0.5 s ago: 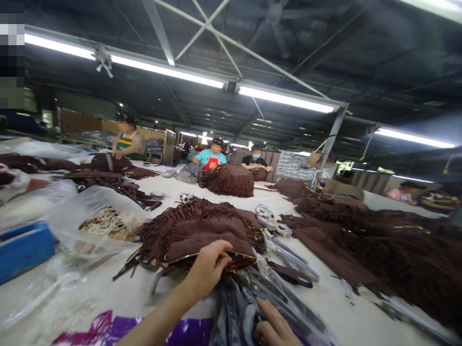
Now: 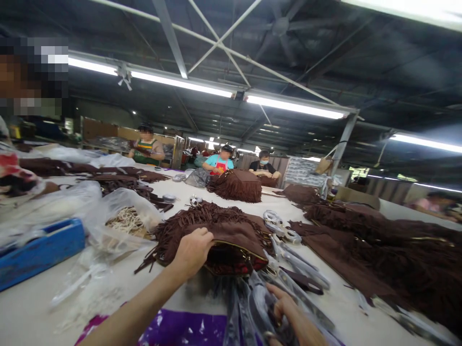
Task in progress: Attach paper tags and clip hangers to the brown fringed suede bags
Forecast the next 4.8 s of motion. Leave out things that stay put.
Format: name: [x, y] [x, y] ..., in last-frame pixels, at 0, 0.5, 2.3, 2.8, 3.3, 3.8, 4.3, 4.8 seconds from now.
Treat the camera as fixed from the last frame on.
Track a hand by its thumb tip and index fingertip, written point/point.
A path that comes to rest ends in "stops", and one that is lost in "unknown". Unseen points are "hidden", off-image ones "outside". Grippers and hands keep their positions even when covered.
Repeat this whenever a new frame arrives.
brown fringed suede bag: [220, 242] [216, 247] [209, 269] stops
brown paper tag with string: hidden hidden hidden [138, 236] [176, 244] [233, 254] [285, 273] [291, 306]
left hand: [211, 242]/[209, 248] [216, 258]/[215, 268] [144, 232]/[142, 229] [144, 230]/[142, 233] [177, 235]/[183, 248] [199, 245]/[201, 251] [243, 291]/[237, 302] [283, 315]/[283, 331]

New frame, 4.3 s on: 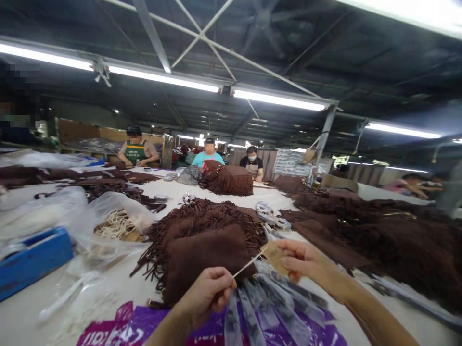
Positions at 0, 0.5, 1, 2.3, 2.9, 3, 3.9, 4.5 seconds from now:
brown paper tag with string: [276, 258] [283, 286] [290, 312] hidden hidden hidden hidden hidden
left hand: [238, 279]/[233, 289] [275, 295]/[276, 310] [272, 302]/[273, 289] [266, 332]/[265, 333] [253, 311]/[249, 334] [250, 310]/[248, 335] [249, 314]/[245, 333] [246, 324]/outside
right hand: [281, 264]/[268, 256] [274, 297]/[270, 308] [274, 278]/[276, 288] [262, 310]/[256, 318] [265, 323]/[261, 340] [266, 318]/[265, 336] [256, 321]/[262, 342] [250, 315]/[250, 331]

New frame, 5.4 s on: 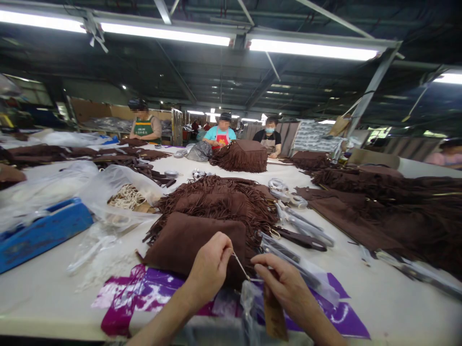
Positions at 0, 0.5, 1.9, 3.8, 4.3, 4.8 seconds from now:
brown paper tag with string: [274, 315] hidden [267, 289] [198, 275] hidden hidden
left hand: [228, 249]/[230, 259] [232, 250]/[234, 260] [235, 247]/[230, 255] [196, 272]/[204, 246] unknown
right hand: [255, 266]/[249, 267] [242, 259]/[245, 272] [270, 276]/[256, 263] unknown

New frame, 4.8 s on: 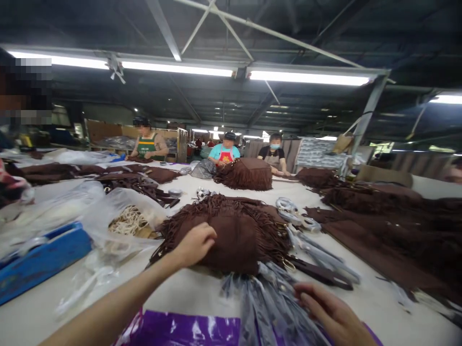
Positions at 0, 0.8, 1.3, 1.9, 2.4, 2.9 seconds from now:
brown fringed suede bag: [219, 242] [212, 265] stops
left hand: [212, 241]/[216, 243] [275, 294]/[265, 284] [182, 289]/[187, 292] [101, 308]/[109, 300] [101, 304]/[108, 294] [105, 314]/[120, 292]
right hand: [299, 298]/[292, 296] [270, 255]/[265, 259] unknown

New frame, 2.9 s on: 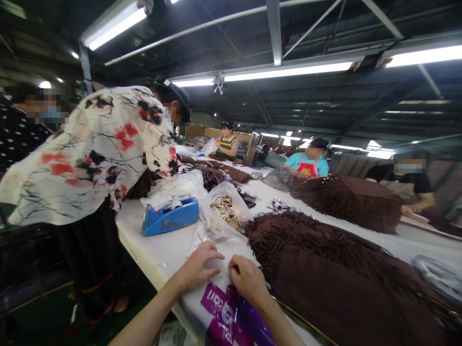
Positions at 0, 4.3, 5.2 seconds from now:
left hand: [217, 271]/[226, 261] outside outside

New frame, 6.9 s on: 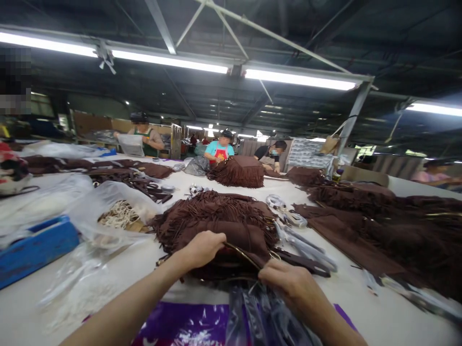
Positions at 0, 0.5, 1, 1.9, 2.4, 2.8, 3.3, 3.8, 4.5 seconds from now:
brown fringed suede bag: [224, 245] [219, 242] [220, 238] [220, 236] [219, 237] [219, 235] [213, 236] stops
plastic-wrapped strap with metal clip: [271, 308] [263, 301] [272, 296] [272, 302] [263, 298] [261, 291] [256, 277] [252, 276] [253, 272]
left hand: [220, 245]/[220, 252] [240, 271]/[245, 272] [241, 244]/[247, 247] [240, 239]/[244, 244] [240, 241]/[246, 247] [239, 242]/[243, 245] [250, 242]/[249, 240] [255, 247]/[253, 247] [256, 243]/[253, 249]
right hand: [267, 275]/[262, 286] [260, 275]/[260, 283] [261, 256]/[262, 262] [259, 251]/[255, 255] [255, 248]/[251, 254] [254, 250]/[250, 253] [253, 223]/[251, 224] [250, 219]/[247, 219] [249, 230]/[248, 233]

